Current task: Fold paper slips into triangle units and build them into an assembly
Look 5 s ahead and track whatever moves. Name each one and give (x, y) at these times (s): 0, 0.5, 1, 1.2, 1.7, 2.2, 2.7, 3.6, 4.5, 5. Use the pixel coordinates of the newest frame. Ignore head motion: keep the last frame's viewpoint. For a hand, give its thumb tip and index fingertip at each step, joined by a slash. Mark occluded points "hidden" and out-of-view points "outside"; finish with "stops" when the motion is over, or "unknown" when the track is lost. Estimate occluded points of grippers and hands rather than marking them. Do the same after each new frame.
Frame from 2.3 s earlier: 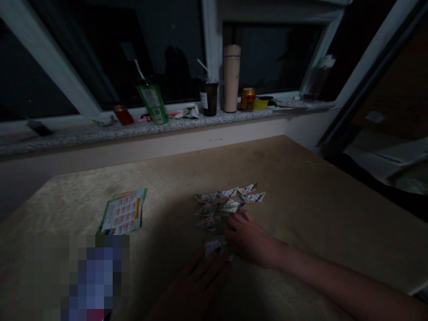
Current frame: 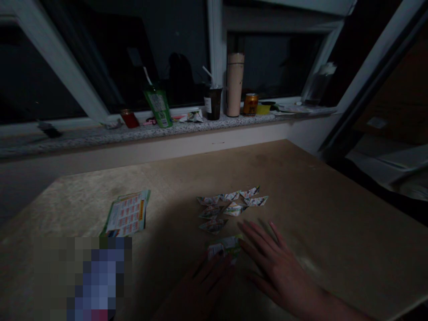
green and white printed paper slip: (224, 247) (224, 247) (225, 246) (226, 248) (226, 248) (225, 250) (224, 250) (226, 254) (233, 266) (230, 264)
left hand: (214, 304)/(236, 271) (215, 306)/(235, 270) (214, 320)/(234, 274) outside/(237, 274) outside/(234, 274) outside/(235, 272) outside/(237, 273) outside/(237, 278) (218, 305)/(236, 289) (214, 300)/(233, 285)
right hand: (252, 273)/(238, 244) (254, 303)/(231, 255) (257, 317)/(230, 263) (254, 308)/(228, 262) (252, 307)/(228, 266) (248, 290)/(230, 258) (249, 270)/(238, 250) (262, 301)/(244, 281) (249, 308)/(232, 295) (243, 262)/(246, 282)

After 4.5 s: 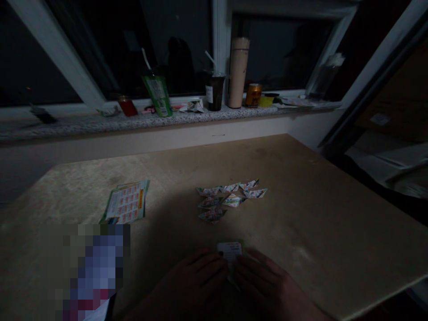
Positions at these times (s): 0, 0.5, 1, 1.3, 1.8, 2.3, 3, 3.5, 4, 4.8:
green and white printed paper slip: (230, 254) (228, 252) (230, 243) (230, 235) (230, 235) (229, 239) (221, 240) stops
left hand: (215, 289)/(232, 275) (211, 284)/(229, 271) (199, 278)/(219, 255) (210, 289)/(232, 262) (211, 301)/(229, 253) (214, 303)/(230, 256) (217, 304)/(230, 255) (213, 302)/(226, 251) (217, 311)/(231, 254) (222, 316)/(233, 260)
right hand: (244, 292)/(228, 280) (240, 250)/(243, 268) (231, 244)/(228, 234) (231, 234)/(229, 225) (233, 233)/(231, 222) (236, 232)/(228, 224) (241, 269)/(222, 248) (243, 286)/(222, 246) (248, 291)/(223, 245) (250, 285)/(223, 246)

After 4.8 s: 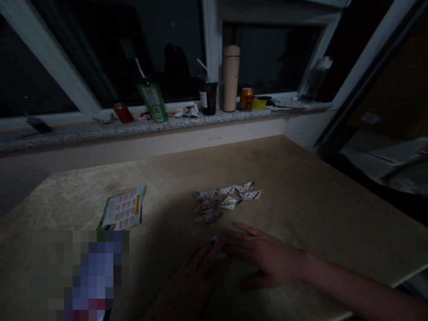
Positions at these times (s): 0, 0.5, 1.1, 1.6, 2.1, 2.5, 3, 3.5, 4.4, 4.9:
green and white printed paper slip: (215, 241) (224, 246) (223, 246) (221, 247) (220, 246) (224, 246) (226, 247) (227, 247) (227, 252) (233, 249)
left hand: (220, 320)/(231, 263) (221, 314)/(231, 261) (223, 314)/(231, 263) (219, 309)/(231, 263) (217, 302)/(231, 263) (217, 301)/(231, 262) (219, 314)/(232, 262) (215, 316)/(232, 269) (210, 309)/(232, 266) (211, 316)/(235, 272)
right hand: (247, 287)/(220, 249) (248, 276)/(233, 240) (238, 268)/(225, 239) (232, 266)/(218, 237) (236, 261)/(222, 238) (243, 257)/(229, 237) (247, 256)/(234, 240) (247, 257)/(234, 240) (235, 252)/(228, 246) (229, 232)/(231, 233)

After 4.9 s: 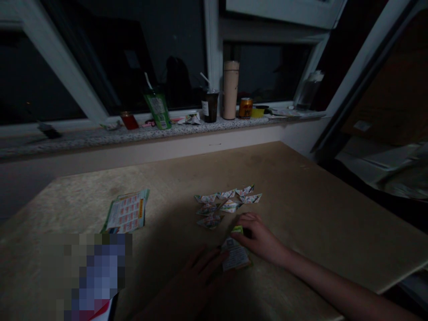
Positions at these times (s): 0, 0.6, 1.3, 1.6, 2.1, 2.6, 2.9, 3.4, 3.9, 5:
green and white printed paper slip: (235, 251) (237, 252) (220, 242) (225, 246) (226, 249) (224, 244) (221, 244) (220, 245) (221, 246) (218, 242)
left hand: (214, 318)/(237, 273) (214, 317)/(239, 279) (214, 320)/(232, 261) (215, 317)/(229, 259) (211, 299)/(232, 264) (212, 300)/(232, 258) (207, 297)/(226, 258) (215, 308)/(229, 259) (213, 318)/(227, 257) (211, 298)/(230, 262)
right hand: (231, 235)/(233, 236) (233, 237)/(234, 229) (231, 259)/(223, 252) (244, 284)/(226, 258) (245, 278)/(229, 262) (234, 255)/(235, 254) (227, 244)/(235, 243) (224, 242)/(233, 240) (224, 242)/(230, 237) (231, 260)/(226, 252)

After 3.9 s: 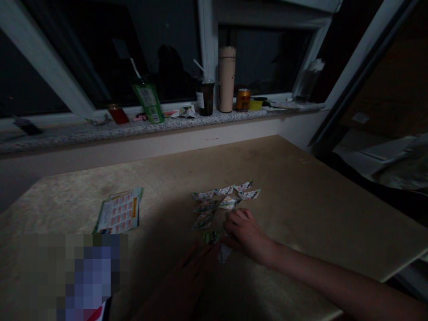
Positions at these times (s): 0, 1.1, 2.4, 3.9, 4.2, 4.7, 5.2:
green and white printed paper slip: (219, 244) (216, 241) (220, 243) (225, 244) (225, 246) (222, 254) (220, 249)
left hand: (212, 318)/(225, 256) (209, 298)/(229, 261) (214, 304)/(231, 264) (211, 310)/(224, 258) (208, 298)/(222, 252) (212, 279)/(216, 243) (196, 262)/(219, 248)
right hand: (222, 240)/(228, 235) (230, 259)/(224, 251) (240, 259)/(234, 242) (248, 270)/(236, 256) (244, 295)/(231, 279) (234, 320)/(216, 303) (238, 265)/(228, 260)

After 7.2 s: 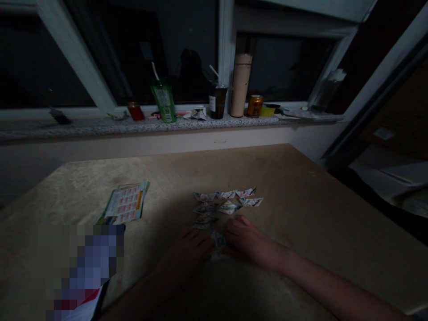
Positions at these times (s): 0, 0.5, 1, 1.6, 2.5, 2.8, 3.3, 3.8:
left hand: (205, 248)/(213, 251) (204, 246)/(214, 247) (218, 289)/(227, 259) (214, 295)/(224, 255) (219, 293)/(224, 248) (217, 295)/(225, 249) (220, 294)/(225, 250) (230, 308)/(223, 253)
right hand: (223, 251)/(229, 247) (223, 242)/(227, 239) (224, 241)/(227, 241) (222, 241)/(227, 241) (229, 252)/(226, 246) (237, 260)/(229, 248) (239, 261)/(228, 248) (234, 274)/(223, 246)

